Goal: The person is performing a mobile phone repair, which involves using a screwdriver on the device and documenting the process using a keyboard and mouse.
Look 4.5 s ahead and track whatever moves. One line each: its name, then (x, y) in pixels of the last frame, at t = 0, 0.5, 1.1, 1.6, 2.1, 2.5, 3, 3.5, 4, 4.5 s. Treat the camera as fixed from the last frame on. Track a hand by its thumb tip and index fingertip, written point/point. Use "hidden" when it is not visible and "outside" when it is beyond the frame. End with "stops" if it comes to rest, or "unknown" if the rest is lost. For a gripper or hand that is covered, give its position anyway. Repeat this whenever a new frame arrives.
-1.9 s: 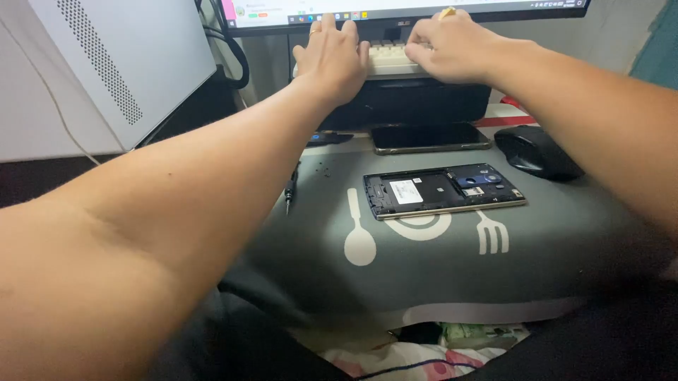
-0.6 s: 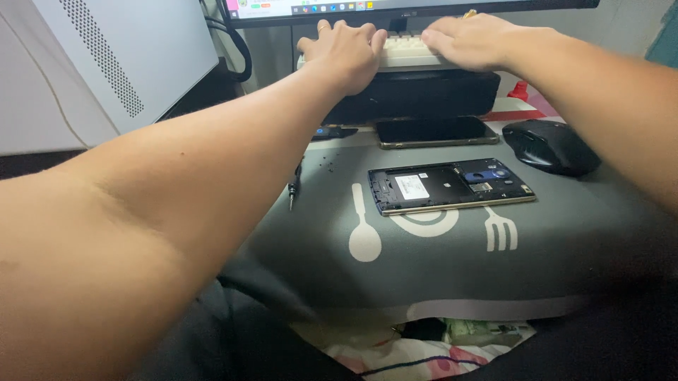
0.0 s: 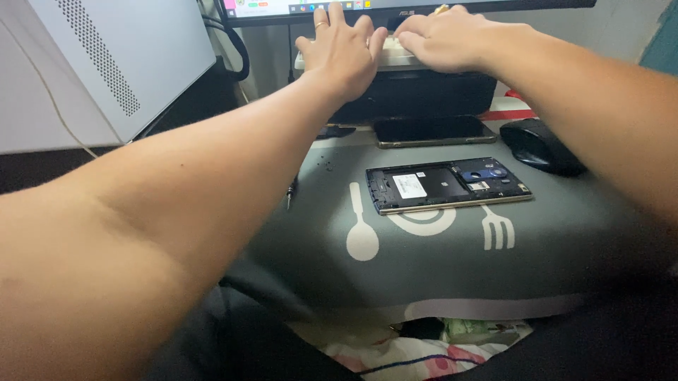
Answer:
right hand: (405, 33)/(398, 32) (402, 34)/(395, 33) (418, 32)/(422, 31) (413, 35)/(412, 31) (401, 38)/(391, 37) (417, 29)/(408, 40) (429, 35)/(434, 29) (430, 35)/(434, 31) (411, 36)/(417, 29) (420, 34)/(429, 32)

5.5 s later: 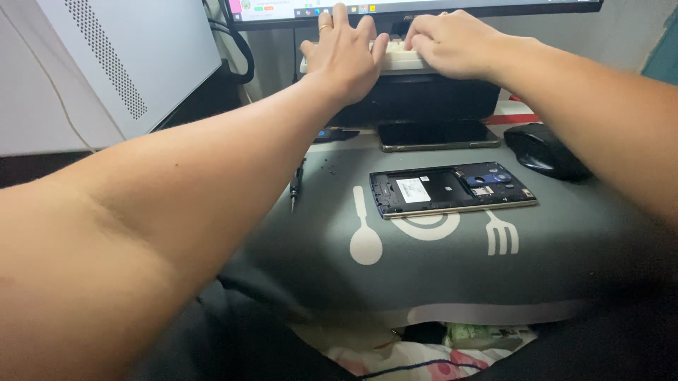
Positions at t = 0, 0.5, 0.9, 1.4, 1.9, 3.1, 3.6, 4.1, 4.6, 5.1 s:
left hand: (383, 34)/(369, 30) (388, 37)/(359, 37) (390, 37)/(364, 34) (392, 37)/(375, 36) (392, 37)/(364, 37) (384, 29)/(369, 36) (384, 36)/(379, 43) (384, 34)/(357, 39) (382, 36)/(369, 36) (387, 38)/(381, 38)
right hand: (418, 36)/(411, 46) (422, 40)/(422, 33) (415, 35)/(419, 32) (417, 29)/(437, 27) (420, 36)/(444, 26) (415, 42)/(431, 29) (413, 33)/(412, 45) stops

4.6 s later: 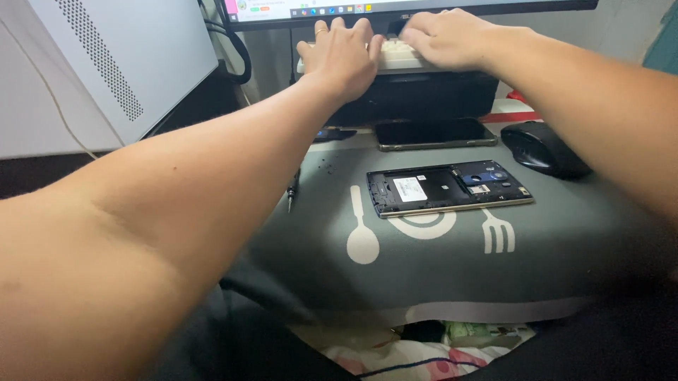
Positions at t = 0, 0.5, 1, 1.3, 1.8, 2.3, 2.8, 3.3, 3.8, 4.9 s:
left hand: (378, 35)/(365, 36) (382, 37)/(377, 37) (378, 32)/(363, 14) (377, 36)/(361, 30) (391, 30)/(370, 38) (385, 32)/(364, 41) stops
right hand: (407, 36)/(407, 43) (409, 34)/(410, 41) (406, 44)/(416, 32) (416, 33)/(426, 32) (414, 37)/(417, 38) (407, 32)/(412, 29) (415, 31)/(426, 36) (418, 31)/(434, 34) (415, 30)/(427, 31) (413, 36)/(423, 34)

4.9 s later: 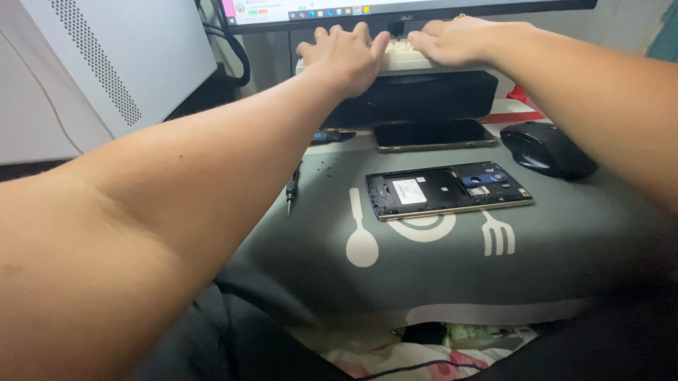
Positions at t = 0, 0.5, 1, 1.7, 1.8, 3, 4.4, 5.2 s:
black precision screwdriver: (292, 184) (292, 184) (292, 184) (292, 184) (292, 184) (292, 184) (292, 184) (301, 165)
left hand: (383, 35)/(364, 38) (382, 34)/(364, 40) (381, 35)/(362, 41) (381, 34)/(362, 39) (381, 35)/(362, 38) (385, 42)/(367, 39) (369, 36)/(354, 37) (298, 178)/(280, 182)
right hand: (411, 37)/(422, 35) (409, 34)/(419, 30) (414, 33)/(432, 30) (408, 29)/(424, 27) (409, 35)/(425, 32) (411, 36)/(430, 33) (414, 41)/(417, 39) (411, 179)/(404, 168)

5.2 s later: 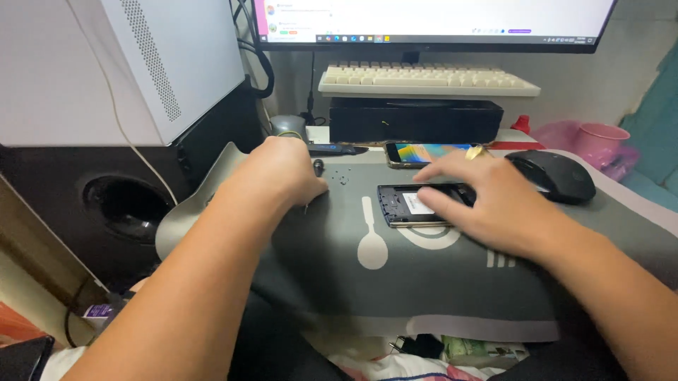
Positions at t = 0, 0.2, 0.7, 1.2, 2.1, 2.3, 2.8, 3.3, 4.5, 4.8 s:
opened phone with white label: (456, 203) (455, 204) (454, 199) (449, 198) (426, 214) (434, 210) (443, 200) stops
black precision screwdriver: (316, 175) (318, 171) (321, 109) (335, 123) (313, 121) (315, 124) (368, 136) (373, 138) (358, 128) (361, 129)
left hand: (314, 186)/(297, 188) (324, 181)/(300, 185) (330, 117)/(319, 106) (342, 131)/(320, 75) (321, 128)/(299, 82) (325, 125)/(293, 87) (375, 134)/(352, 92) (379, 136)/(357, 95) (364, 131)/(355, 82) (368, 132)/(362, 81)
right hand: (422, 193)/(415, 183) (405, 220)/(397, 187) (397, 212)/(396, 182) (410, 216)/(398, 184) (420, 206)/(421, 170) (397, 232)/(390, 187) (405, 184)/(407, 180) (408, 185)/(411, 188) (388, 214)/(386, 187) (388, 213)/(385, 186)

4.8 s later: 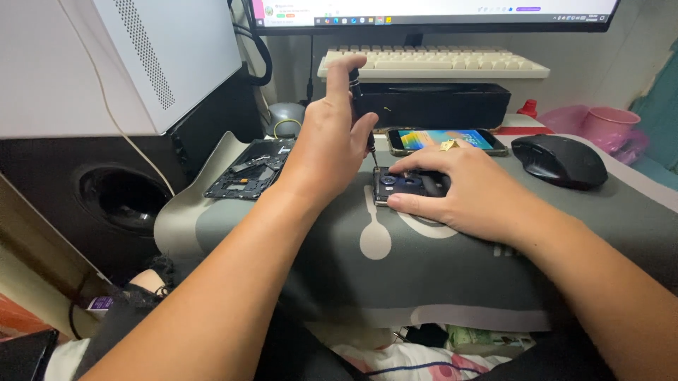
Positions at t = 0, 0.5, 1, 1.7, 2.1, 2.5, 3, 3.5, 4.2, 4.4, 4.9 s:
black precision screwdriver: (362, 116) (373, 114) (366, 116) (372, 116) (373, 117) (372, 116) (371, 117) (364, 107) (320, 186) stops
left hand: (369, 119)/(363, 65) (384, 108)/(386, 62) (374, 97)/(380, 63) (368, 95)/(389, 63) (375, 101)/(390, 65) (379, 110)/(386, 63) (377, 107)/(383, 63) (370, 102)/(375, 50) (322, 166)/(322, 151) (322, 167)/(316, 164) (334, 95)/(350, 97)
right hand: (390, 203)/(388, 174) (443, 163)/(444, 150) (536, 164)/(530, 136) (542, 163)/(533, 140) (540, 162)/(532, 139) (546, 158)/(539, 138) (543, 159)/(538, 137) (543, 158)/(537, 137) (543, 160)/(534, 138) stops

